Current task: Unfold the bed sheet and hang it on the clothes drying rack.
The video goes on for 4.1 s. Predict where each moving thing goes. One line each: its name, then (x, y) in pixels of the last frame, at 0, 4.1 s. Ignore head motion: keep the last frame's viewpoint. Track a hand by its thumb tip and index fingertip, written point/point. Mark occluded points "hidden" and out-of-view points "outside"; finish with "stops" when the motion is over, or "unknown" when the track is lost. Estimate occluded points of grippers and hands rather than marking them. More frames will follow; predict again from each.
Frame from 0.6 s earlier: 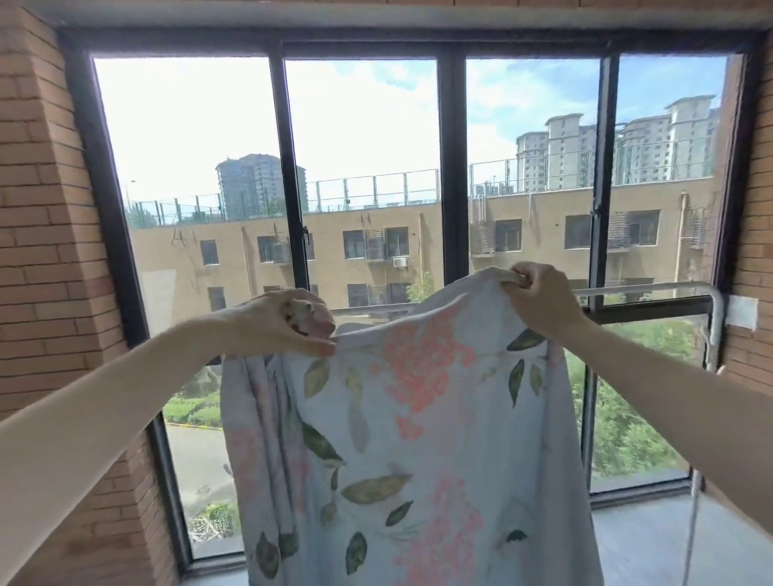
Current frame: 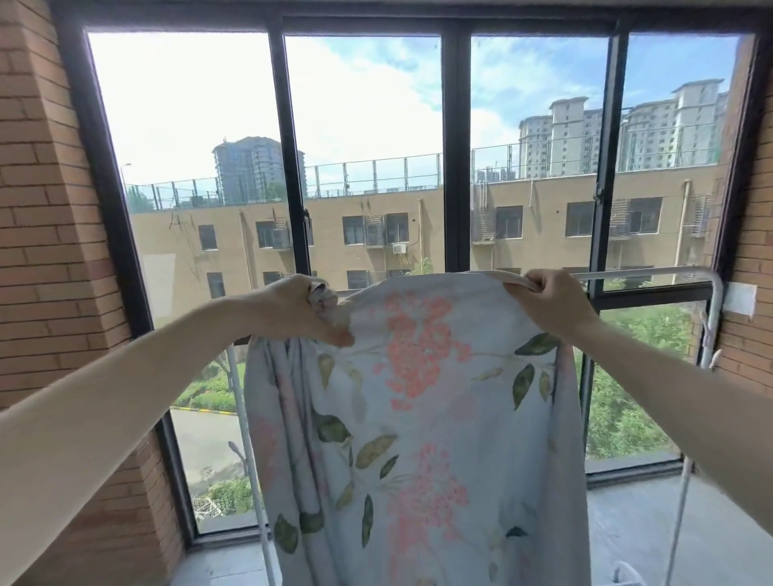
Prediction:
light grey floral bed sheet: (420, 435) (399, 441)
left hand: (360, 335)/(313, 313) (293, 303)/(280, 309)
right hand: (504, 282)/(534, 303) (485, 315)/(525, 333)

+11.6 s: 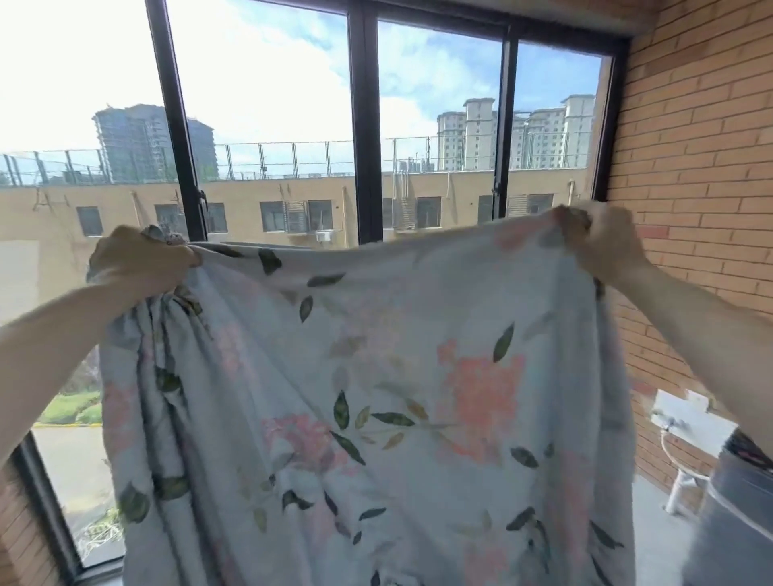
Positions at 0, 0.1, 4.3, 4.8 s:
light grey floral bed sheet: hidden (375, 412) (453, 278) (458, 296)

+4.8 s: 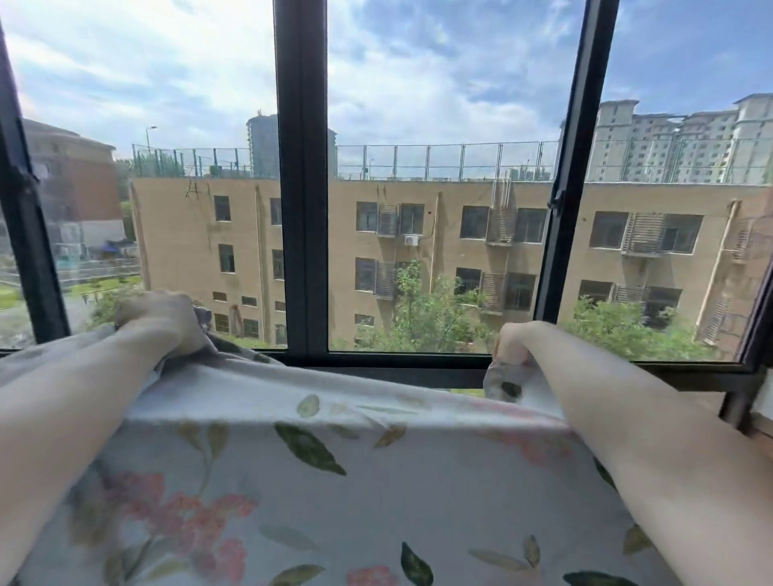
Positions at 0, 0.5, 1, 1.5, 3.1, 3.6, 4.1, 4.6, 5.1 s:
light grey floral bed sheet: (347, 451) (333, 520) (297, 550) (260, 576) outside (125, 572) outside outside outside

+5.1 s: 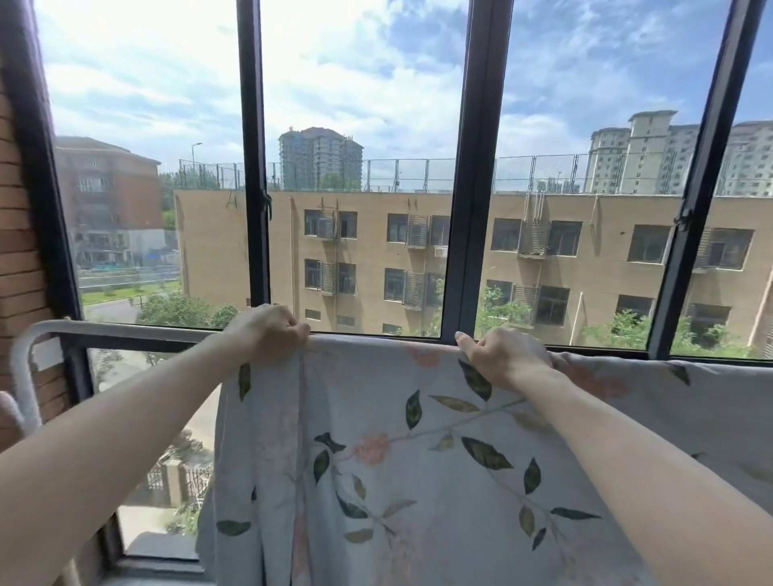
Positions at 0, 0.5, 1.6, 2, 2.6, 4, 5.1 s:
light grey floral bed sheet: (447, 465) (468, 480) (400, 459) (336, 422) (304, 443) (257, 451) (221, 439)
left hand: (307, 323)/(279, 342) (330, 328)/(316, 348) (211, 269)/(219, 267) (164, 146)/(160, 151) (192, 310)/(172, 329) (92, 318)/(94, 315) unknown
right hand: (460, 330)/(490, 369) (418, 326)/(419, 346) (384, 331)/(406, 350) (387, 333)/(404, 349) (392, 336)/(409, 342) (210, 320)/(234, 350) (262, 332)/(271, 346)

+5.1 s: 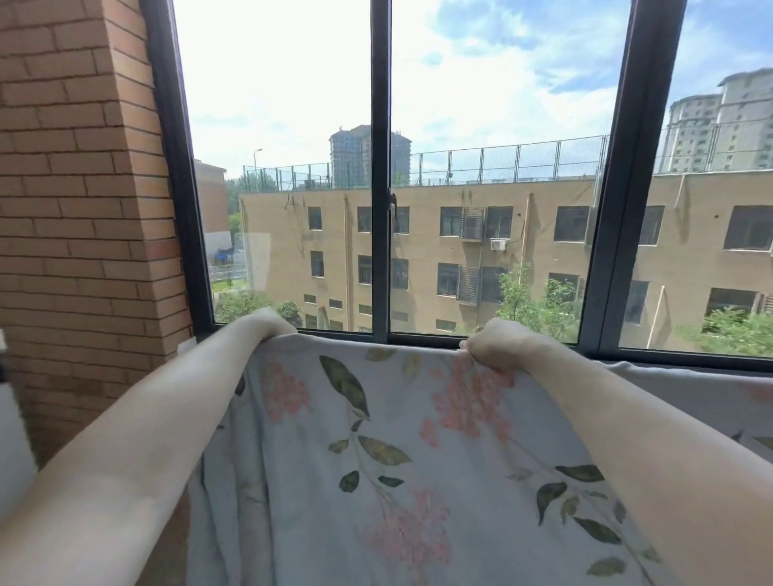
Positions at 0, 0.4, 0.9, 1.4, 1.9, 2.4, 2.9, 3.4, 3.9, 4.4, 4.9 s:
light grey floral bed sheet: (447, 465) (434, 460) (432, 457) (424, 461) (475, 498) (519, 559) (527, 556) (600, 539) outside outside outside
right hand: (473, 346)/(484, 361) (434, 331)/(453, 357) (426, 337)/(446, 367) (428, 335)/(443, 360) (466, 332)/(500, 372) (575, 348)/(587, 365) (556, 341)/(575, 372) outside outside outside outside

